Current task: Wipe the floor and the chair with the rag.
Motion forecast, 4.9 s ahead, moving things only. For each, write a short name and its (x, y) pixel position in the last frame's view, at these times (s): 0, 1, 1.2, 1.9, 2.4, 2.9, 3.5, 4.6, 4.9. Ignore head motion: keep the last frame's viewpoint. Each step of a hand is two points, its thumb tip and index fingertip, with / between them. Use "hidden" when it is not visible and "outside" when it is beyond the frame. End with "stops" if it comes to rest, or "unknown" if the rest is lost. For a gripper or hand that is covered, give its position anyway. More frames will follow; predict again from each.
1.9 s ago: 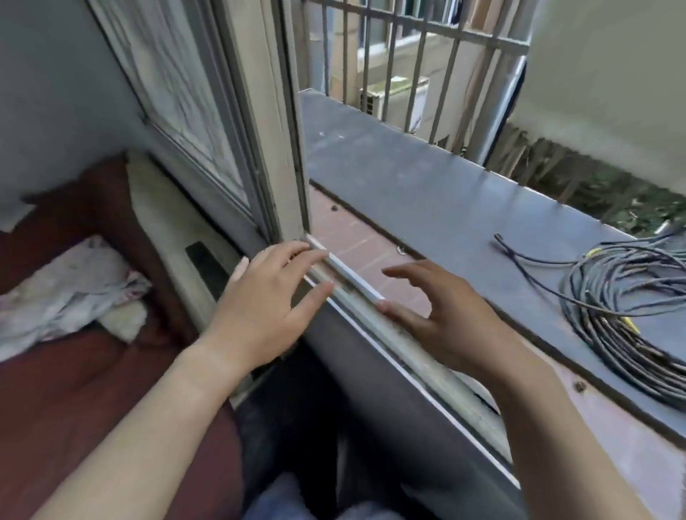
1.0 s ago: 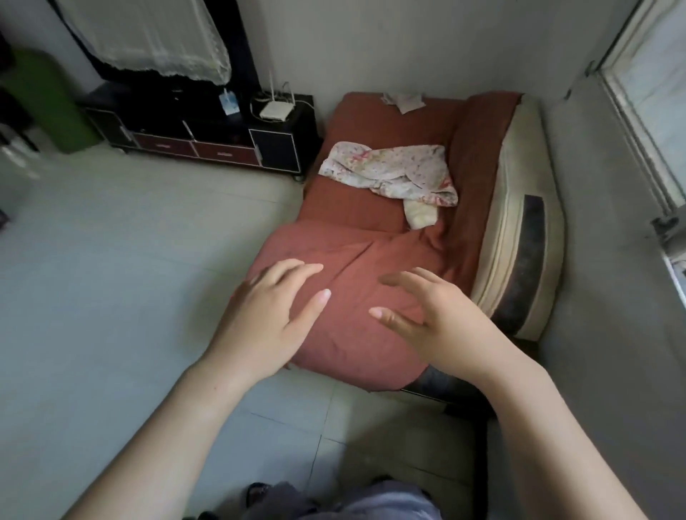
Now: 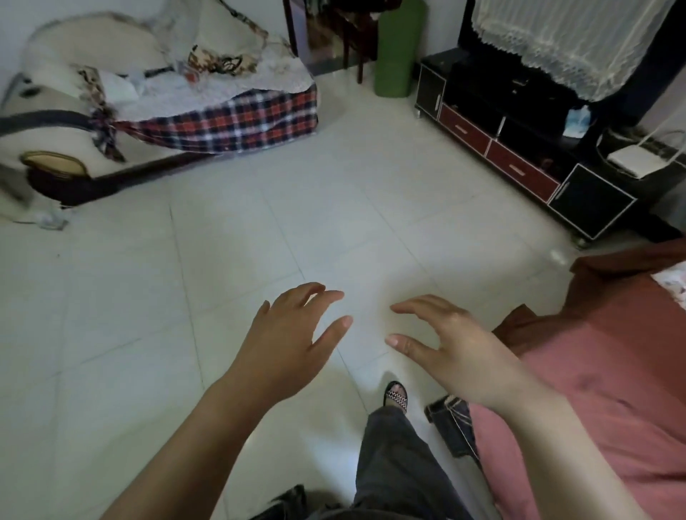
left hand: (345, 318)/(343, 291) (341, 87)/(335, 97) (306, 55)/(305, 70) (284, 7)/(284, 20) outside outside outside outside outside
right hand: (386, 336)/(386, 305) (353, 91)/(352, 92) (321, 63)/(321, 67) (304, 18)/(306, 24) outside outside outside outside outside

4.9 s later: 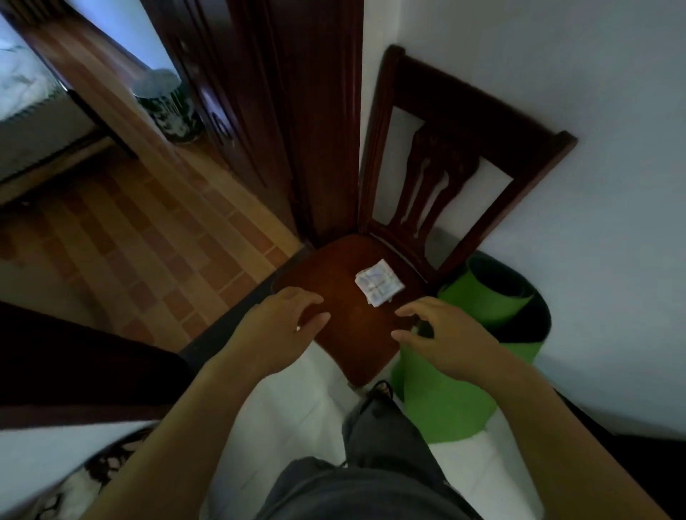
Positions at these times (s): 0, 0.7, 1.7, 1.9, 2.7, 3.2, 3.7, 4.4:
white checked rag: (378, 282) (378, 282) (379, 276) (379, 275) (362, 273) (389, 276) outside outside
left hand: (327, 313)/(325, 295) (367, 223)/(366, 221) (350, 272)/(354, 258) (350, 272)/(354, 258) (348, 245)/(356, 237) (375, 240)/(395, 233) (500, 439)/(534, 427) outside
right hand: (391, 331)/(391, 308) (388, 244)/(394, 240) (361, 275)/(377, 263) (358, 275)/(377, 261) (355, 262)/(365, 264) (383, 257)/(395, 265) (530, 509)/(519, 514) outside

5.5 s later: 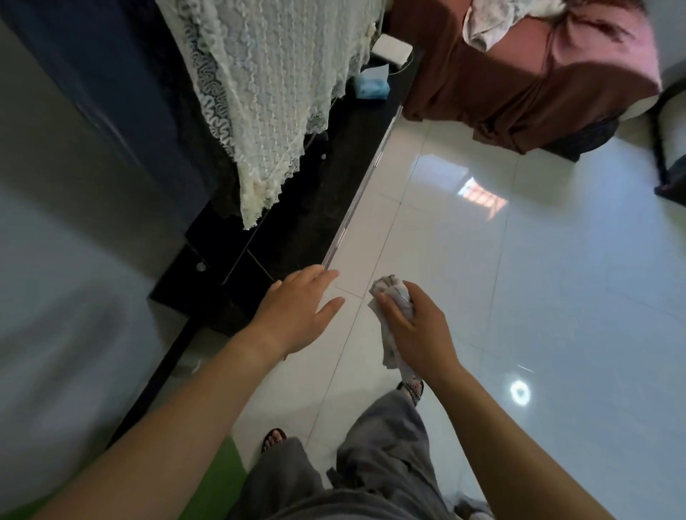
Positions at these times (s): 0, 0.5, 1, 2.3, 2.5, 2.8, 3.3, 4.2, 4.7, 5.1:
white checked rag: (393, 314) (529, 248) (522, 210) (395, 245) (384, 255) (374, 266) (371, 278) (356, 292) (344, 289) (346, 296)
left hand: (342, 295)/(337, 266) (482, 236)/(466, 219) (474, 207)/(457, 195) (373, 256)/(363, 252) (365, 269)/(354, 266) (368, 288)/(355, 283) (354, 297)/(341, 290) (354, 315)/(340, 310) (352, 323)/(330, 331) (352, 324)/(330, 330)
right hand: (381, 292)/(383, 296) (519, 230)/(517, 241) (511, 195)/(511, 205) (388, 242)/(389, 243) (378, 253)/(379, 253) (370, 264)/(370, 262) (369, 286)/(363, 277) (358, 301)/(349, 294) (344, 297)/(337, 288) (346, 305)/(339, 294)

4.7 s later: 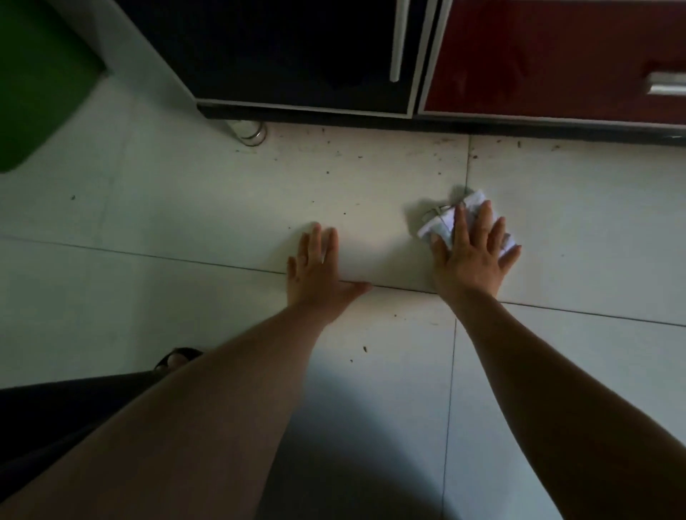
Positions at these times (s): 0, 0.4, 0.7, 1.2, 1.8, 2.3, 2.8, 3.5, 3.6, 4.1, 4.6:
white checked rag: (465, 225) (442, 239) (413, 223) (406, 228) (386, 230) (377, 210) (370, 220) (537, 279) (534, 289) (528, 295) (589, 312)
left hand: (369, 281)/(329, 226) (366, 281)/(329, 224) (350, 282)/(323, 224) (340, 283)/(312, 227) (330, 282)/(291, 223) (330, 282)/(293, 223) (330, 281)/(294, 225) (416, 273)/(414, 232) (433, 288)/(432, 243) (449, 308)/(455, 261) (547, 290)/(567, 250)
right hand: (438, 235)/(461, 206) (417, 246)/(444, 219) (387, 239)/(404, 204) (379, 238)/(405, 210) (366, 239)/(380, 212) (358, 215)/(373, 188) (353, 222)/(365, 200) (516, 281)/(544, 260) (515, 295)/(541, 271) (511, 303)/(534, 276) (578, 316)/(591, 292)

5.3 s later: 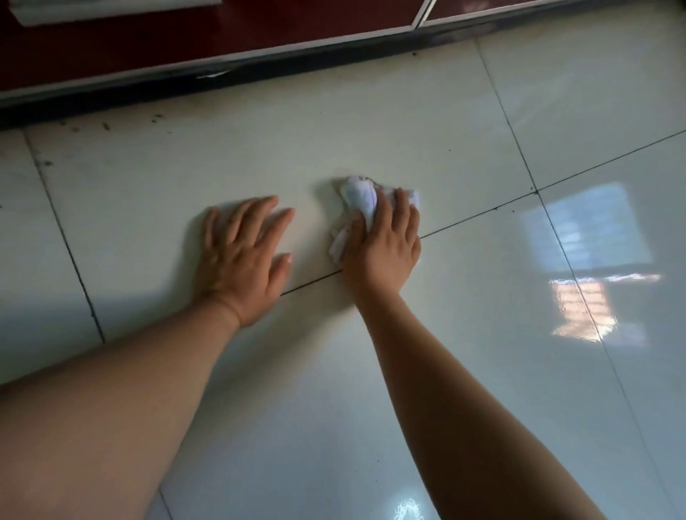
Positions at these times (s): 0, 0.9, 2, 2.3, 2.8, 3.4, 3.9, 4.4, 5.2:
white checked rag: (371, 212) (458, 214) (482, 164) (515, 191) (539, 262) (568, 165) (557, 149) (539, 155) (526, 218)
left hand: (287, 257)/(285, 215) (419, 176)/(420, 145) (434, 167)/(424, 129) (434, 165)/(426, 125) (479, 191)/(490, 164) (512, 180)/(518, 145) (515, 179)/(509, 134) (507, 177)/(507, 136) (371, 246)/(372, 199)
right hand: (357, 218)/(376, 192) (447, 217)/(464, 198) (473, 163)/(483, 148) (509, 188)/(517, 175) (531, 262)/(548, 246) (565, 157)/(573, 147) (554, 145)/(563, 132) (534, 156)/(548, 139) (506, 214)/(535, 207)

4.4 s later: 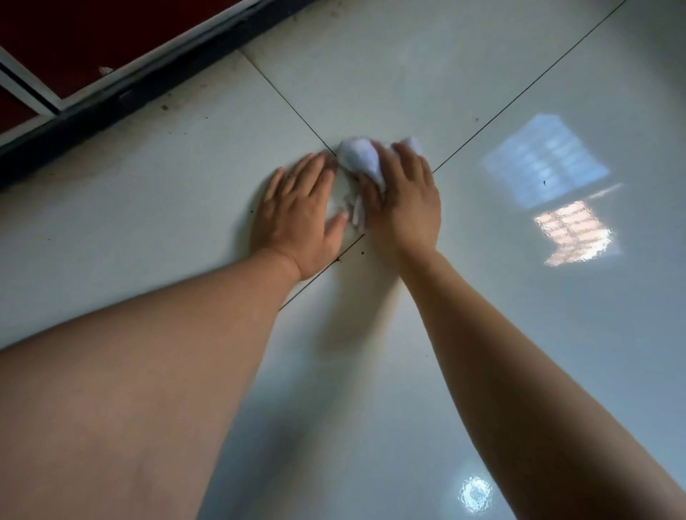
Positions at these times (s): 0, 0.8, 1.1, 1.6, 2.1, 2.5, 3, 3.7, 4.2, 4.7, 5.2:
white checked rag: (374, 170) (380, 257) (92, 385) (13, 492) outside outside outside outside outside outside outside
left hand: (341, 213)/(329, 160) (178, 381)/(158, 322) (57, 472)/(22, 397) outside outside outside outside outside outside outside outside
right hand: (365, 176)/(378, 146) (351, 263)/(389, 237) (68, 424)/(89, 360) outside/(19, 449) outside outside outside outside outside outside outside

